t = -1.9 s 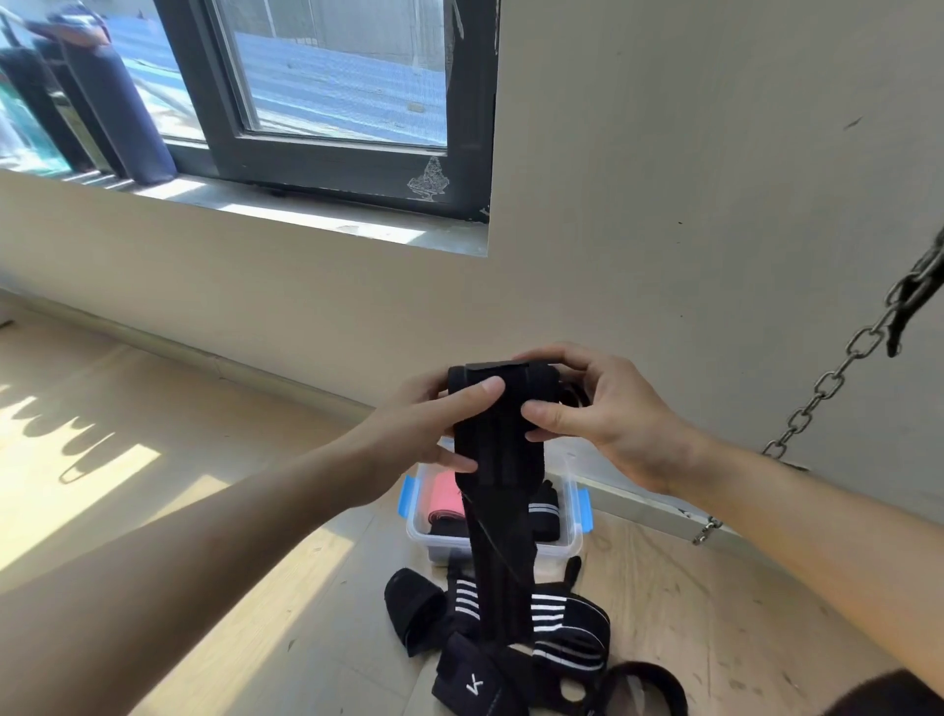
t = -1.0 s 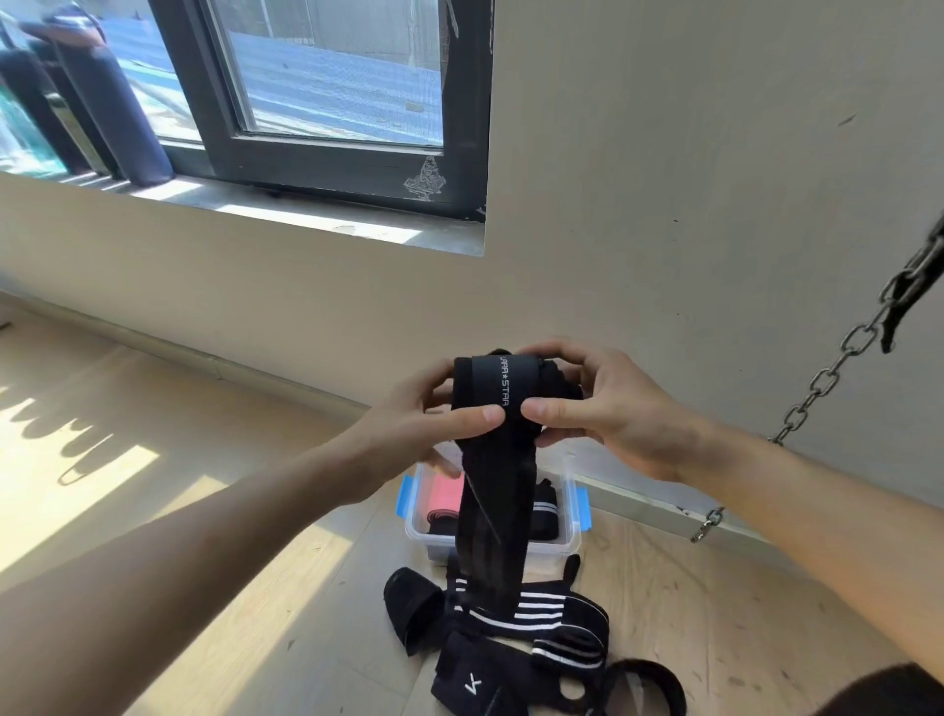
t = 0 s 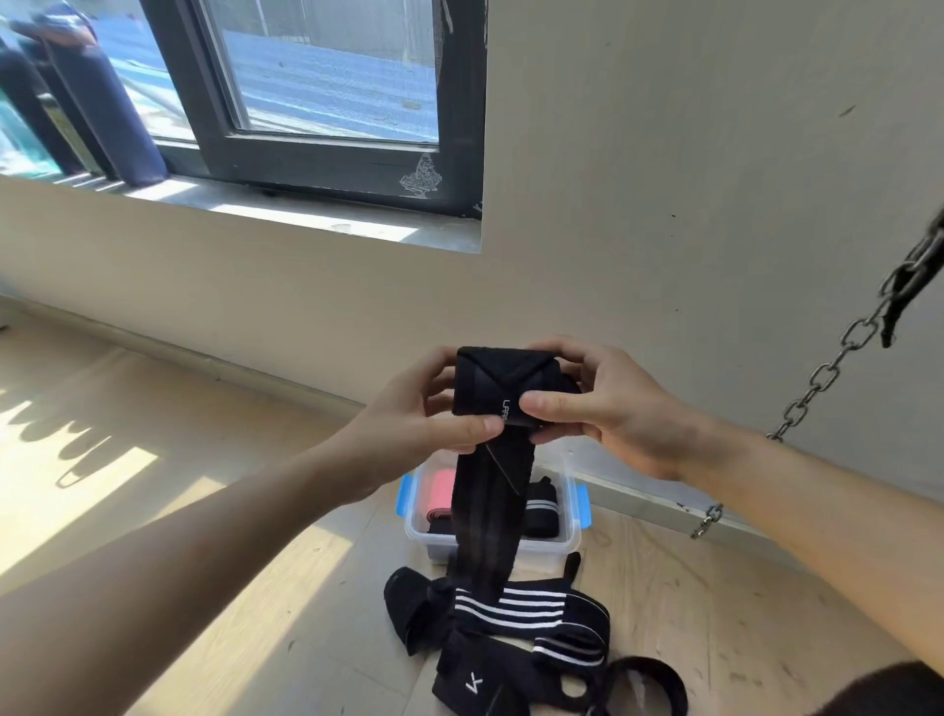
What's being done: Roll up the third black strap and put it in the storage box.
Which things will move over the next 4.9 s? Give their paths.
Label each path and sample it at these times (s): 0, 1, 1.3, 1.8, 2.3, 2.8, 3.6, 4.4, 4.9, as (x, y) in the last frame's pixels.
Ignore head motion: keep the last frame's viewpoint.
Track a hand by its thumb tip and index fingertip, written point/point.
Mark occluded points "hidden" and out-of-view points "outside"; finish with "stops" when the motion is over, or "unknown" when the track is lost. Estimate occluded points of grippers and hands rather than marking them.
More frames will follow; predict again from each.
black wrist wrap with logo patch: (497, 428) (498, 428) (498, 424) (493, 425) (498, 420) (492, 416) (492, 421) (493, 410) (492, 404)
left hand: (495, 427)/(493, 365) (493, 432)/(486, 368) (489, 400)/(486, 376) (495, 419)/(476, 359) (492, 382)/(495, 388) (481, 412)/(480, 368) (500, 405)/(488, 381) (486, 366)/(503, 383) (487, 405)/(478, 359)
right hand: (525, 408)/(509, 367) (521, 415)/(509, 369) (518, 433)/(516, 355) (519, 394)/(505, 367) (526, 414)/(518, 347) (522, 386)/(492, 386) (519, 448)/(506, 365) (523, 411)/(513, 355) (521, 375)/(495, 384)

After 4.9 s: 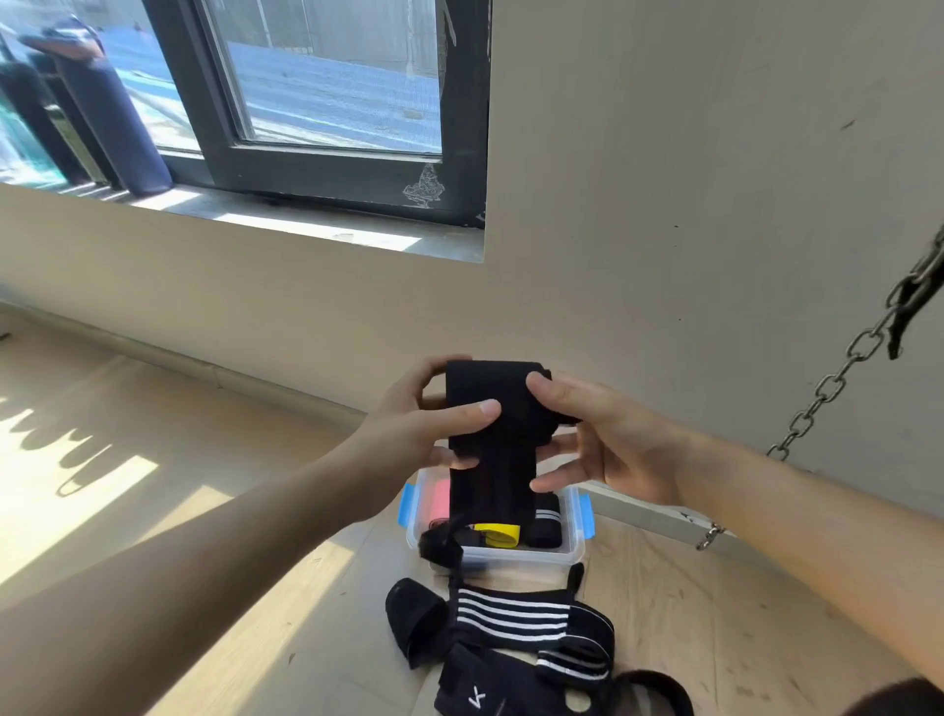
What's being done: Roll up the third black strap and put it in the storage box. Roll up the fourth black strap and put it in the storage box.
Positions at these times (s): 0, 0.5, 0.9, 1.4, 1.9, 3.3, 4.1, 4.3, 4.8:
black wrist wrap with logo patch: (497, 415) (499, 416) (505, 458) (511, 486) (509, 532) (516, 544) stops
black K-logo wrist brace with thumb hole: (494, 685) (494, 685) (494, 685) (494, 685) (494, 685) (494, 685) (494, 715) outside outside
left hand: (492, 417)/(482, 370) (497, 405)/(495, 397) (497, 493)/(496, 415) (482, 516)/(477, 484) (471, 544)/(474, 544) (471, 547)/(473, 548) outside/(492, 668) outside (419, 647)/(433, 598)
right hand: (526, 386)/(499, 394) (527, 447)/(516, 376) (530, 473)/(507, 437) (519, 493)/(513, 468) (521, 542)/(507, 516) (515, 547)/(494, 544) (568, 698)/(549, 661) (567, 667)/(554, 628) (550, 645)/(562, 626)

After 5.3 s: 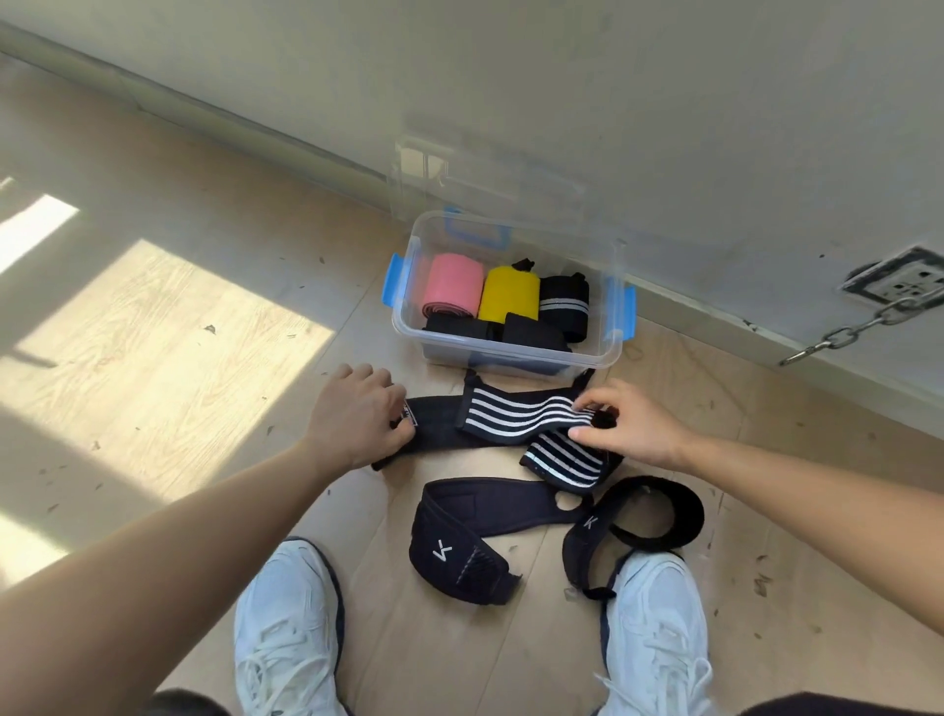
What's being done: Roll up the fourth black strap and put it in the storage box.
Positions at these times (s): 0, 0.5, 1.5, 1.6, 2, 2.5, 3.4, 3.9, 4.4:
black strap with white stripes: (534, 422) (518, 451) (483, 432) (484, 432) (414, 432) (408, 426) (391, 441) (377, 450) (396, 457)
black wrist wrap with logo patch: (432, 422) (432, 409) (484, 427) (489, 428) (508, 435) (497, 434) (502, 434) (541, 429) (508, 431)
left hand: (410, 418)/(386, 419) (477, 447)/(470, 401) (491, 422)/(487, 405) (494, 422)/(480, 415) (429, 420)/(412, 414) (408, 416)/(403, 397) (445, 404)/(415, 409) (400, 382)/(382, 398) (441, 390)/(419, 405)
right hand: (571, 432)/(574, 415) (550, 475)/(545, 422) (515, 432)/(507, 413) (508, 432)/(507, 410) (546, 466)/(540, 441) (523, 447)/(511, 436) (560, 440)/(557, 400) (610, 427)/(610, 407) (479, 420)/(483, 378)

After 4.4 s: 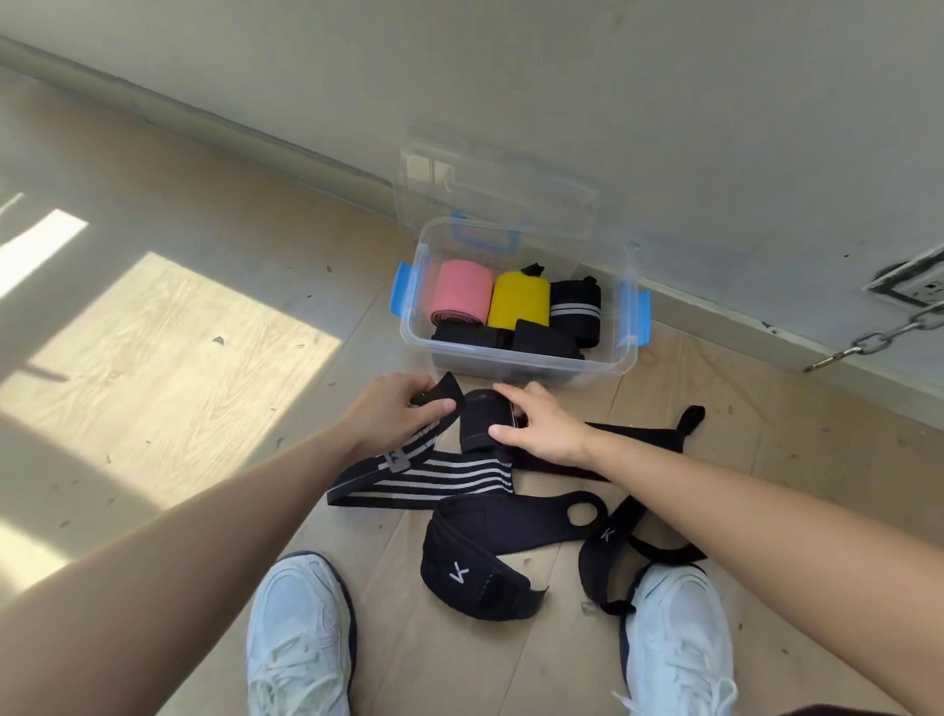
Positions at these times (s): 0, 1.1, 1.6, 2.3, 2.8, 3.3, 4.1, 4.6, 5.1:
black strap with white stripes: (406, 472) (493, 307) (572, 384) (587, 361) (580, 436) (616, 475) (745, 550) (659, 658) (562, 529)
black wrist wrap with logo patch: (519, 440) (665, 295) (652, 225) (657, 287) (615, 244) (608, 263) (583, 348) (545, 400) (575, 303)
left hand: (451, 401)/(429, 417) (487, 79)/(545, 121) (560, 97)/(577, 132) (605, 145)/(565, 261) (654, 252)/(595, 273) (578, 122)/(522, 275) (500, 365)/(506, 358) (596, 299)/(601, 296) (481, 301)/(475, 320)
right hand: (490, 430)/(494, 387) (767, 172)/(756, 107) (687, 265)/(674, 161) (715, 225)/(657, 204) (692, 224)/(677, 223) (695, 201)/(661, 153) (791, 302)/(715, 270) (603, 376)/(578, 298) (722, 209)/(710, 158)

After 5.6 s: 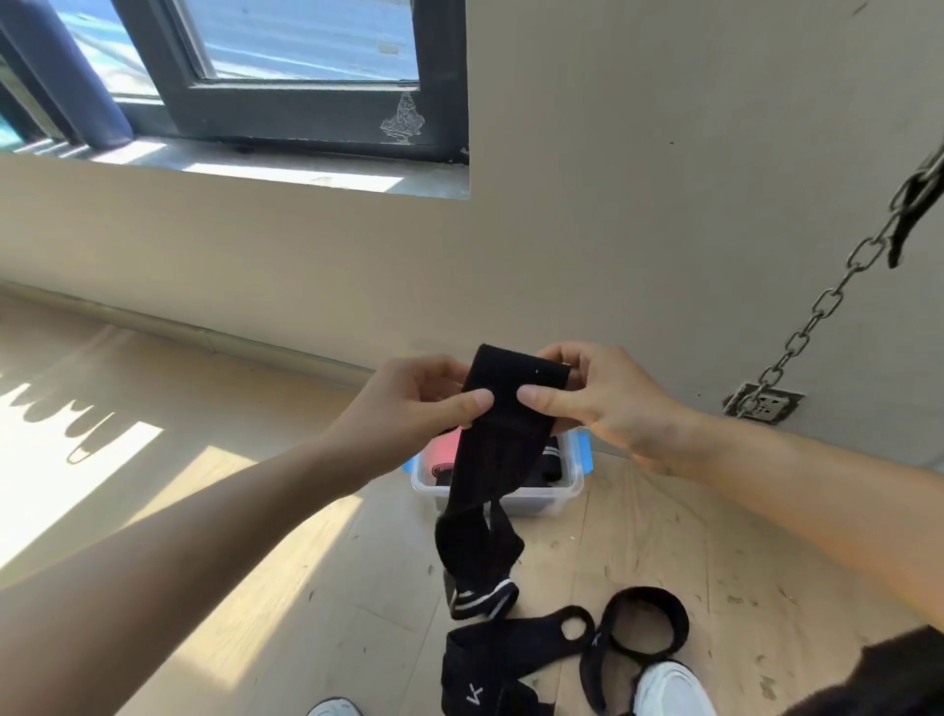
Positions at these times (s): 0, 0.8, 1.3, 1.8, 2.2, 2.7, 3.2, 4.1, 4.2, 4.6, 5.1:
black strap with white stripes: (484, 590) (471, 571) (469, 568) (499, 562) (501, 552) (479, 567) (481, 562) (482, 548) (483, 545) (475, 543) (483, 519)
black wrist wrap with logo patch: (497, 446) (479, 407) (474, 378) (516, 401) (501, 383) (483, 389) (496, 387) (506, 379) (508, 379) (490, 378) (502, 368)
left hand: (482, 399)/(488, 395) (459, 328)/(458, 281) (444, 295)/(464, 266) (486, 304)/(497, 291) (493, 314)/(499, 316) (480, 319)/(481, 299) (492, 306)/(502, 324) (489, 327)/(492, 320) (490, 317)/(503, 323) (482, 318)/(481, 315) (499, 328)/(485, 305)
right hand: (522, 397)/(526, 386) (509, 322)/(494, 325) (501, 258)/(476, 298) (520, 303)/(507, 300) (523, 322)/(512, 296) (512, 284)/(491, 312) (508, 329)/(497, 294) (528, 285)/(508, 294) (524, 294)/(511, 286) (513, 326)/(504, 281) (519, 308)/(505, 300)

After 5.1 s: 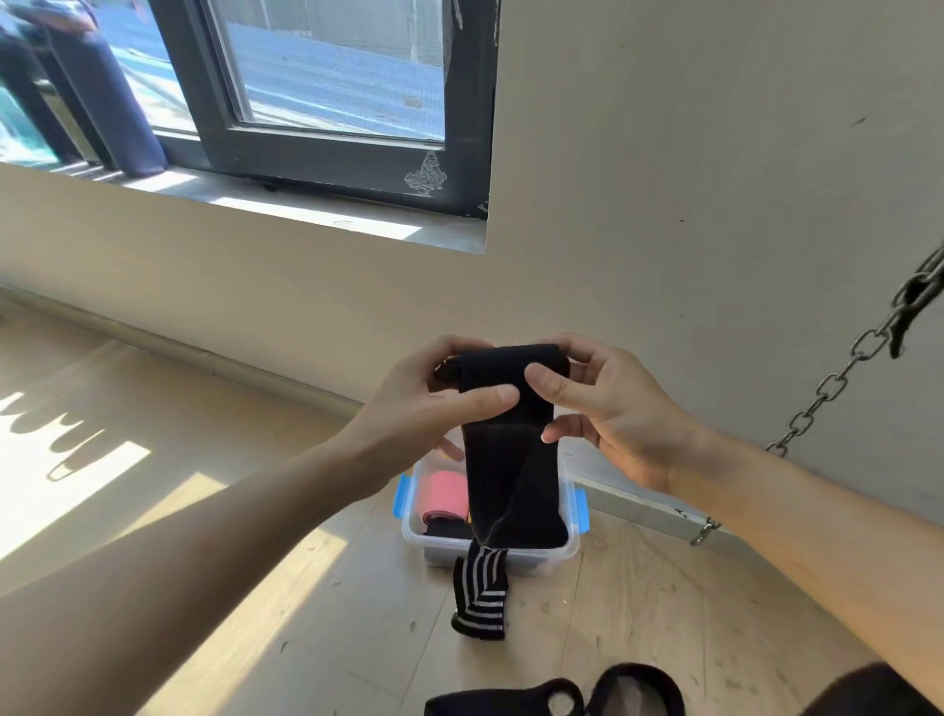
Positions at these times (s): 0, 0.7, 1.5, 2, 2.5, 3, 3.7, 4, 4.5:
black strap with white stripes: (481, 590) (493, 602) (477, 602) (479, 616) (472, 618) (482, 619) (486, 645) (473, 575) (478, 592)
black wrist wrap with logo patch: (510, 431) (490, 422) (453, 423) (490, 460) (508, 462) (507, 467) (502, 455) (513, 464) (509, 459)
left hand: (510, 392)/(497, 365) (471, 386)/(471, 355) (437, 369)/(426, 345) (477, 387)/(470, 352) (498, 401)/(488, 334) (497, 389)/(493, 371) (504, 405)/(505, 383) (500, 396)/(504, 389) (495, 426)/(496, 370)
right hand: (531, 373)/(517, 363) (552, 403)/(538, 374) (539, 445)/(539, 445) (521, 383)/(505, 378) (525, 382)/(513, 369) (520, 412)/(514, 349) (520, 406)/(514, 366) (518, 421)/(514, 365) (518, 392)/(509, 374)

